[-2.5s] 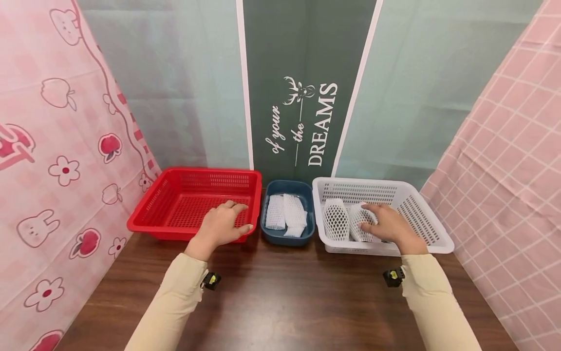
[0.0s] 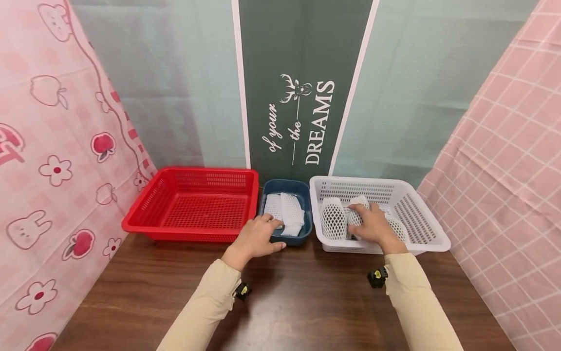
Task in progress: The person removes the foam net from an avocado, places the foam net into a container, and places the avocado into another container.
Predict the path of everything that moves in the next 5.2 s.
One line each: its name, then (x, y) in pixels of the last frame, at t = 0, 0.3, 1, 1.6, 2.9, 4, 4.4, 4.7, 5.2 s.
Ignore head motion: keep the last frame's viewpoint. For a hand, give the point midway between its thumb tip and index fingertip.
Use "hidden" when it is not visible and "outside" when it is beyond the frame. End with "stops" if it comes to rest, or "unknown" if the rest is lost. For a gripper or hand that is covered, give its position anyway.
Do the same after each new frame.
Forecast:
dark green avocado: (358, 215) (361, 208) (357, 210) (342, 212) (306, 232) (280, 254) (274, 256) stops
white foam net: (358, 214) (361, 206) (357, 208) (342, 210) (304, 229) (278, 251) (272, 254) stops
left hand: (289, 236) (285, 226) (281, 229) (272, 236) (258, 259) (239, 260) stops
right hand: (359, 218) (361, 213) (358, 214) (343, 218) (308, 242) (285, 266) (280, 270) (280, 270) (283, 266)

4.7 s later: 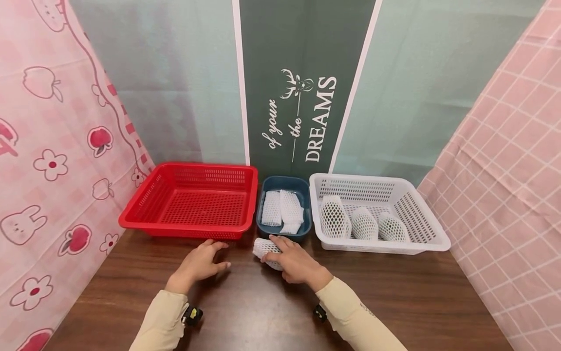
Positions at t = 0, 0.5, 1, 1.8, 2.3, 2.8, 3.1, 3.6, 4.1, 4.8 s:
white foam net: (270, 253) (272, 251) (276, 252) (277, 251) (278, 254) (278, 255) (278, 256) (280, 254) stops
left hand: (231, 259) (236, 260) (246, 257) (255, 250) (265, 255) (267, 260) (265, 260) (265, 256) (264, 257) (268, 259)
right hand: (279, 269) (282, 264) (294, 255) (299, 255) (302, 256) (302, 256) (301, 257) (308, 256) (313, 257) (304, 258)

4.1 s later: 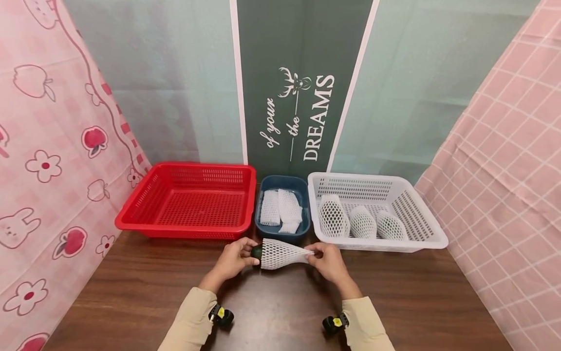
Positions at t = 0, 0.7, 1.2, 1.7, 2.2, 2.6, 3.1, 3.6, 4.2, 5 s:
dark green avocado: (269, 253) (269, 256) (269, 259) (261, 258) (243, 263) (244, 263) (231, 262) (222, 262) (209, 260) (208, 260)
white foam net: (282, 254) (283, 255) (281, 258) (286, 256) (296, 257) (296, 259) (291, 249) (292, 224) (288, 203) (280, 206)
left hand: (263, 257) (267, 259) (268, 262) (263, 260) (247, 263) (246, 263) (232, 265) (219, 266) (206, 264) (205, 265)
right hand: (312, 256) (304, 257) (301, 259) (306, 258) (316, 259) (316, 260) (312, 253) (313, 231) (304, 214) (293, 221)

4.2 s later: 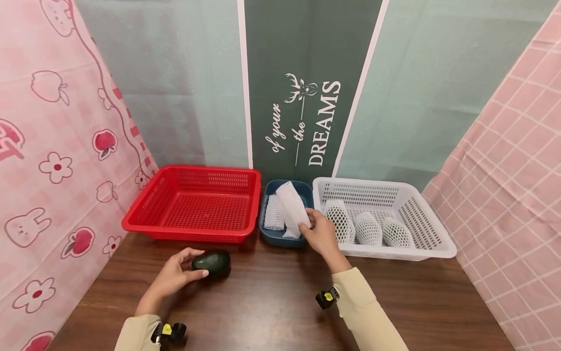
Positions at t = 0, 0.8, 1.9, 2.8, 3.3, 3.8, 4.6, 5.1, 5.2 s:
dark green avocado: (212, 261) (212, 263) (217, 237) (219, 217) (224, 196) stops
left hand: (209, 267) (209, 268) (214, 242) (219, 219) (222, 217) (232, 230) (256, 234) (272, 238) (274, 238)
right hand: (308, 219) (297, 225) (271, 234) (256, 237) (257, 238) (264, 242) (287, 235) (302, 230) (306, 228)

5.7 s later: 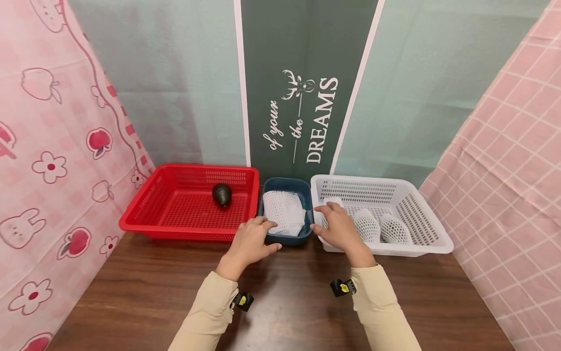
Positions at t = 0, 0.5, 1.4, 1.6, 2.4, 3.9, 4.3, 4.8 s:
avocado in white foam net: (337, 215) (334, 216) (334, 216) (334, 216) (336, 210) (324, 215) (318, 221) (310, 229)
left hand: (284, 238) (290, 242) (295, 262) (296, 261) (294, 247) (279, 253) (273, 256) (264, 258)
right hand: (321, 219) (334, 217) (333, 219) (333, 220) (340, 212) (328, 218) (323, 224) (314, 233)

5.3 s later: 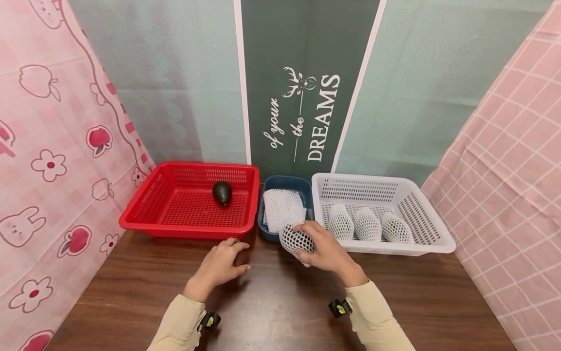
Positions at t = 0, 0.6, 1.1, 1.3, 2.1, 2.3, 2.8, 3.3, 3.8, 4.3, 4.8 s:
avocado in white foam net: (297, 240) (285, 249) (276, 254) (276, 256) (282, 251) stops
left hand: (252, 260) (242, 262) (233, 262) (230, 263) (233, 266) (233, 266) (250, 260) (260, 253) (264, 246) (267, 250) (270, 254)
right hand: (302, 244) (292, 256) (287, 263) (286, 264) (287, 257) (287, 255) (294, 255) (302, 258) (307, 260) (306, 257) (304, 254)

